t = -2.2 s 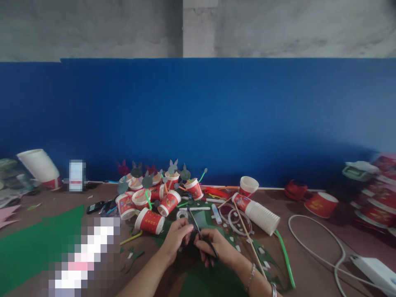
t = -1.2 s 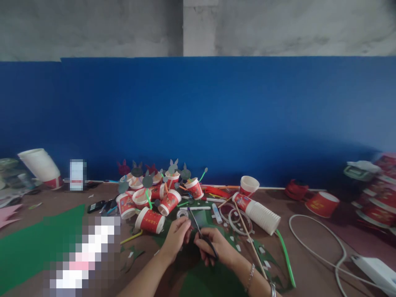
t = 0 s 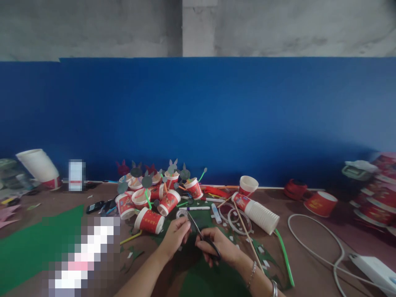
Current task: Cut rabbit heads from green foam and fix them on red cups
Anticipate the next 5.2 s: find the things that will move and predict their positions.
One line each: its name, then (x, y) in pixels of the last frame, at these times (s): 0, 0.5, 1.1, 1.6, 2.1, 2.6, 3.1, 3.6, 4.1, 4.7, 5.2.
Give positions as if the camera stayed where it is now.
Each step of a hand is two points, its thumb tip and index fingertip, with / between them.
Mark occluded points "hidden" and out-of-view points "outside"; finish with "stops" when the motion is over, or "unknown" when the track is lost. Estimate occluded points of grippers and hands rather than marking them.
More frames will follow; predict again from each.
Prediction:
black-handled scissors: (201, 235) (202, 235) (203, 236) (204, 237) (205, 227) (203, 229) (204, 229) (223, 227) (200, 240) (199, 235) (199, 233)
dark green foam piece: (199, 222) (199, 223) (199, 225) (200, 225) (198, 231) (195, 234) (195, 235) (195, 229) (176, 190) (182, 194) (185, 198)
left hand: (192, 221)/(189, 233) (192, 221)/(189, 233) (192, 223)/(188, 236) (191, 225)/(185, 235) (189, 239)/(182, 239) (190, 221)/(189, 224) (189, 225)/(190, 226) (194, 223)/(190, 225) (178, 209)/(171, 213) (187, 214)/(180, 219) (190, 218)/(184, 222)
right hand: (195, 243)/(198, 247) (196, 243)/(199, 249) (199, 245)/(202, 251) (202, 248)/(204, 252) (210, 236)/(206, 225) (212, 237)/(202, 228) (210, 238)/(203, 226) (214, 223)/(215, 214) (195, 250)/(195, 251) (189, 242)/(191, 242) (189, 240)/(193, 240)

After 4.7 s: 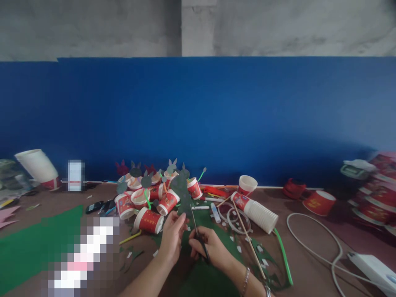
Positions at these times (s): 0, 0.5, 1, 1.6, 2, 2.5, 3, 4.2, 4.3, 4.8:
dark green foam piece: (181, 194) (184, 198) (183, 198) (183, 197) (185, 197) (187, 197) (190, 198) (197, 202) stops
left hand: (186, 214)/(179, 218) (189, 217)/(184, 221) (190, 218)/(183, 222) (189, 218)/(183, 221) (190, 217)/(183, 221) (190, 217)/(183, 221) (190, 217)/(185, 220) (191, 218)/(187, 226) stops

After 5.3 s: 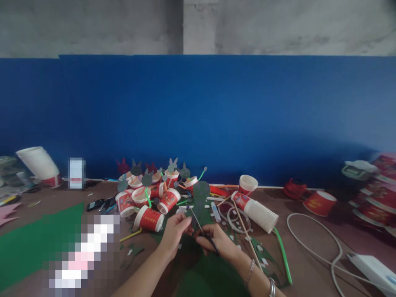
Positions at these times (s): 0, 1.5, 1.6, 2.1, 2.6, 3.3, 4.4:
dark green foam piece: (200, 203) (203, 206) (203, 206) (202, 209) stops
right hand: (194, 240)/(195, 243) (197, 241)/(198, 228) (197, 241)/(197, 229) (199, 241)/(198, 229) (193, 237)/(194, 234) (190, 237)/(194, 237) (191, 237)/(195, 239)

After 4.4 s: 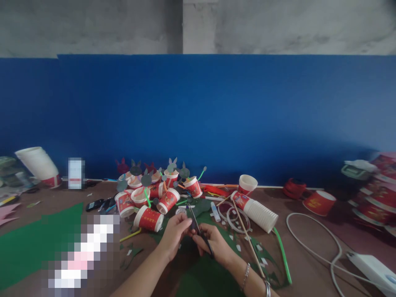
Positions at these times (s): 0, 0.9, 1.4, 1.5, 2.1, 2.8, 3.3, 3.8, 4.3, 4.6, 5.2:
left hand: (193, 219)/(187, 226) (192, 219)/(185, 224) (191, 218)/(186, 221) (190, 217)/(185, 220) (190, 215)/(190, 216) (190, 217)/(188, 223) stops

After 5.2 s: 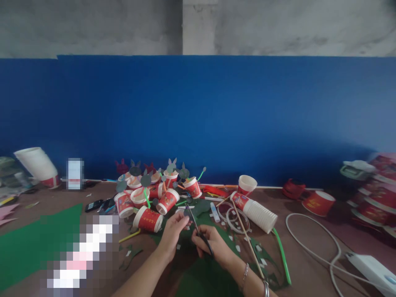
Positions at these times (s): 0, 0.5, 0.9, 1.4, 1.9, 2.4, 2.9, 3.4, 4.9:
small round green foam cutout: (187, 213) (188, 214) (187, 215) (189, 215) (188, 215) (188, 216) (188, 216) (188, 216) (188, 222)

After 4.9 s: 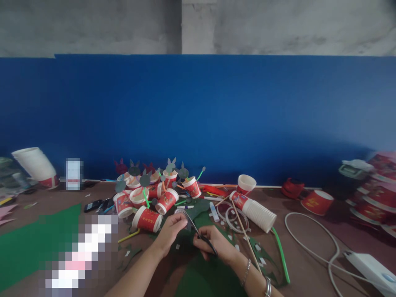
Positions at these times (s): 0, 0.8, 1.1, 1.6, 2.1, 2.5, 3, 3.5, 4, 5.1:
black-handled scissors: (198, 233) (198, 234) (200, 236) (206, 224) (211, 223) (210, 222) (210, 222) (211, 223) (220, 218) (203, 226)
dark green foam piece: (201, 215) (201, 215) (201, 215) (201, 215) (201, 215) (201, 215) (201, 215) (201, 215) (201, 220) (188, 200)
small round green foam cutout: (187, 222) (187, 227) (187, 231) (186, 235) (185, 231) hidden hidden hidden hidden hidden
left hand: (188, 220)/(183, 229) (189, 223)/(185, 231) (188, 227)/(187, 233) (187, 230)/(184, 234) (185, 230)/(190, 228) (190, 233)/(195, 228) (192, 234)/(193, 223) (193, 236)/(193, 222) (199, 239)/(203, 220) (179, 211)/(179, 217)
right hand: (192, 244)/(196, 246) (192, 244)/(197, 248) (195, 248)/(198, 250) (198, 232)/(200, 233) (203, 222)/(205, 220) (203, 222)/(204, 219) (202, 222)/(204, 219) (202, 221)/(204, 219) (211, 210)/(213, 217) (195, 233)/(196, 231)

